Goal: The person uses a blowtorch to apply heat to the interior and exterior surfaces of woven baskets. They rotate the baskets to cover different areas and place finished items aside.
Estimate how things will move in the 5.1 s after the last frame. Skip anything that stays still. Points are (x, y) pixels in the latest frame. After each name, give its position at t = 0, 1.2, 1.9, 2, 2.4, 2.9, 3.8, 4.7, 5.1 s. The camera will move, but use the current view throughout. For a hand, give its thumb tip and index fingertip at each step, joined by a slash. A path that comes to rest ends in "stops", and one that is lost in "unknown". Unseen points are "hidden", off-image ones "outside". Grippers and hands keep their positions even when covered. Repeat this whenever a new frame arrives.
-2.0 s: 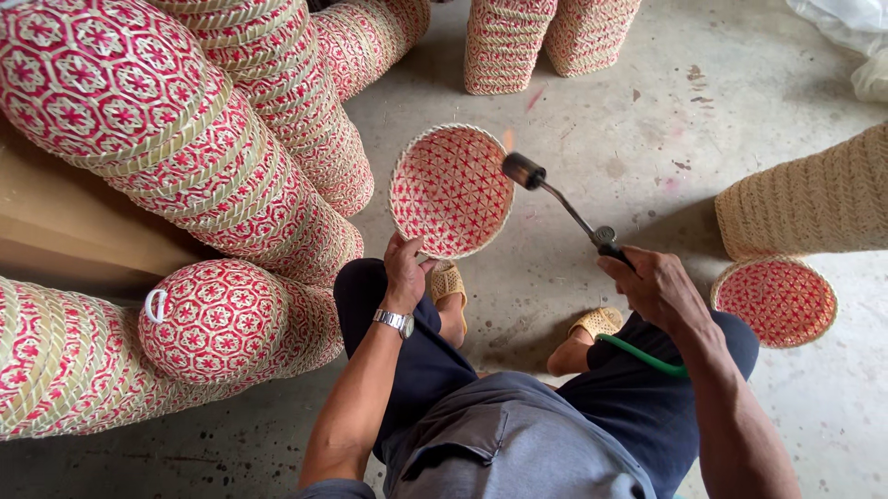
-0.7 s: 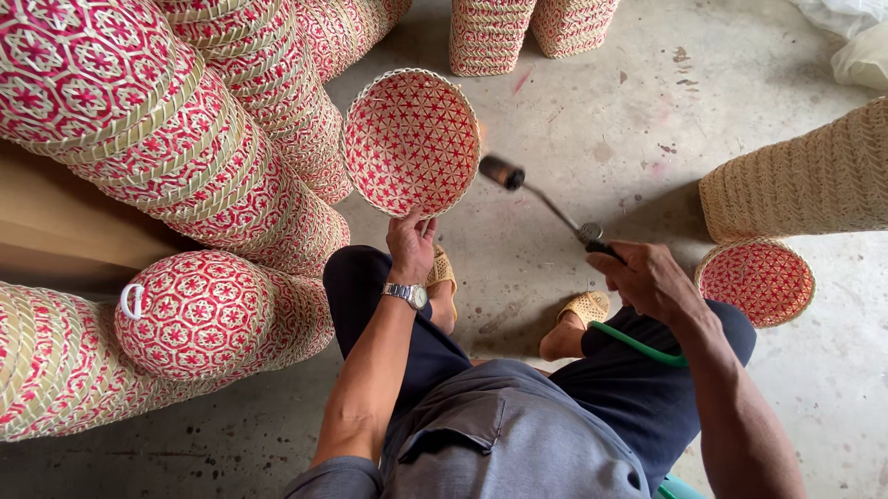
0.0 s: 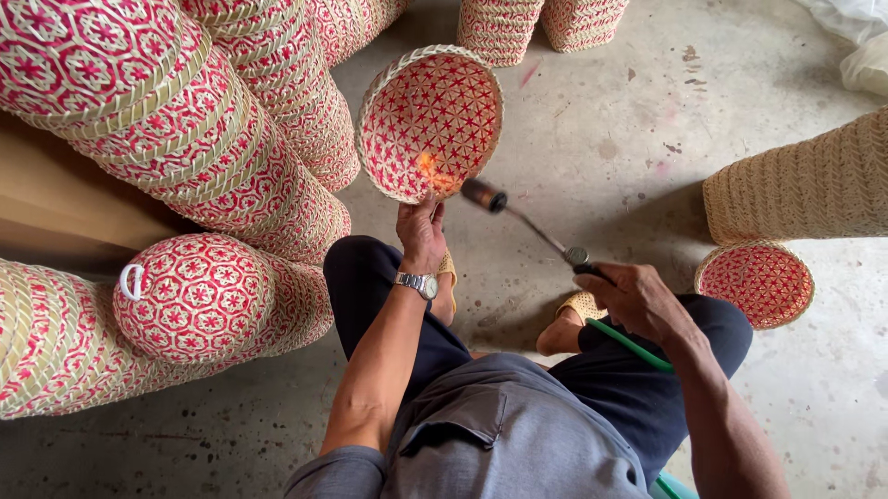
blowtorch with green hose: (552, 243) (554, 243) (617, 201) (614, 195) (592, 198) (594, 201) (593, 181) (501, 182) (496, 170)
red patterned woven basket: (430, 125) (499, 175) (297, 195) (222, 214) (145, 303) (196, 317) (187, 296) stops
left hand: (428, 193)/(417, 184) (452, 219)/(459, 214) (317, 281)/(301, 248) (264, 305)/(227, 282) (168, 390)/(110, 368) (223, 321)/(150, 314) (240, 274)/(199, 264) (510, 212)/(515, 213) (498, 204)/(506, 204)
right hand: (584, 279)/(582, 284) (585, 276)/(586, 265) (628, 245)/(626, 273) (624, 240)/(623, 268) (605, 244)/(610, 271) (606, 246)/(610, 273) (593, 250)/(596, 257) (734, 273)/(739, 272) (706, 256)/(713, 278)

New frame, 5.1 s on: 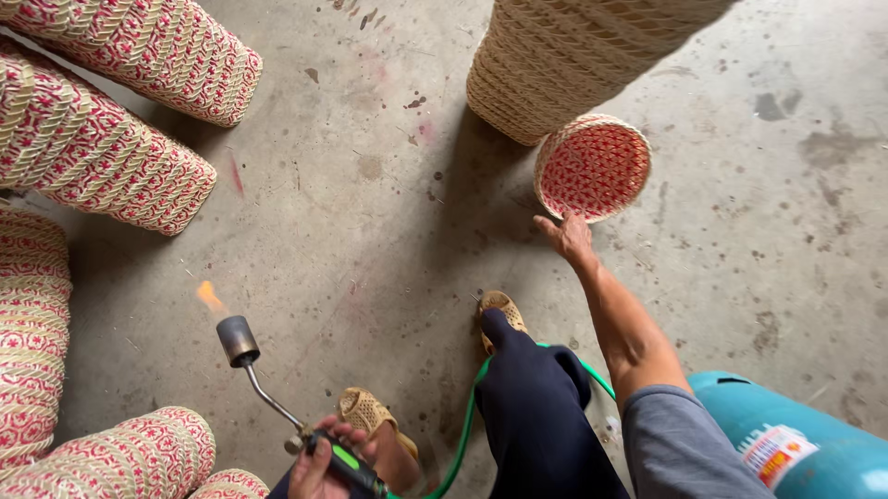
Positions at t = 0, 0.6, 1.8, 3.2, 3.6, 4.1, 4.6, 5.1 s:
blowtorch with green hose: (284, 413) (296, 412) outside outside (326, 469) (406, 461) (420, 492) (417, 475)
nested red patterned woven baskets: (592, 169) (570, 175) (378, 440) (421, 471) outside outside outside outside
left hand: (322, 443)/(331, 420) (338, 430)/(346, 414) outside outside outside outside outside outside
right hand: (535, 217)/(560, 220) (516, 183)/(526, 190) outside outside/(447, 493) (430, 496)/(420, 484) (470, 493)/(467, 495) outside outside

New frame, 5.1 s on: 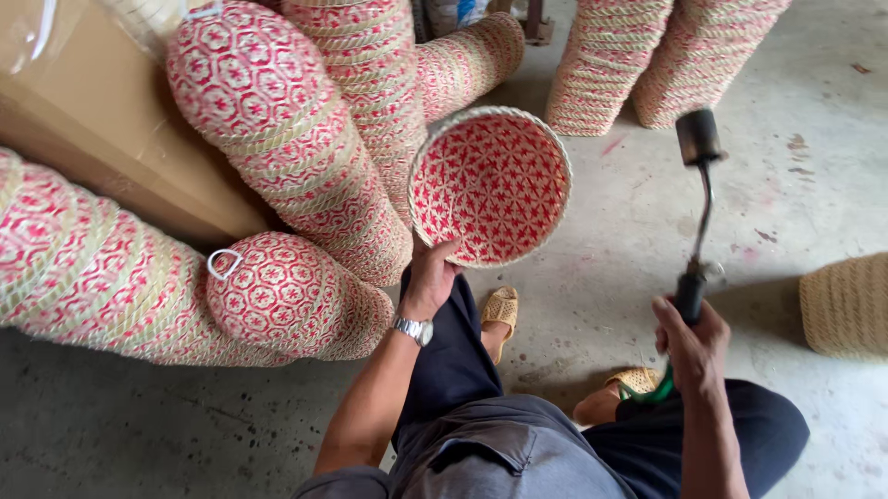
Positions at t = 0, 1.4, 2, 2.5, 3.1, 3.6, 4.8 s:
blowtorch with green hose: (701, 238) (671, 221) (710, 248) (696, 251) (678, 232) (677, 207) hidden
nested red patterned woven baskets: (490, 187) (545, 256) (336, 229) (211, 274) (243, 304) (234, 282) hidden
left hand: (456, 244)/(453, 222) (474, 260)/(505, 249) (204, 274)/(216, 248) (149, 240)/(116, 223) (261, 295)/(188, 290) (278, 279)/(216, 268) (441, 92)/(421, 91)
right hand: (660, 304)/(663, 306) (619, 275)/(627, 283) (669, 288)/(669, 293) (660, 294)/(662, 299) (655, 290)/(662, 303) (646, 260)/(651, 276) unknown

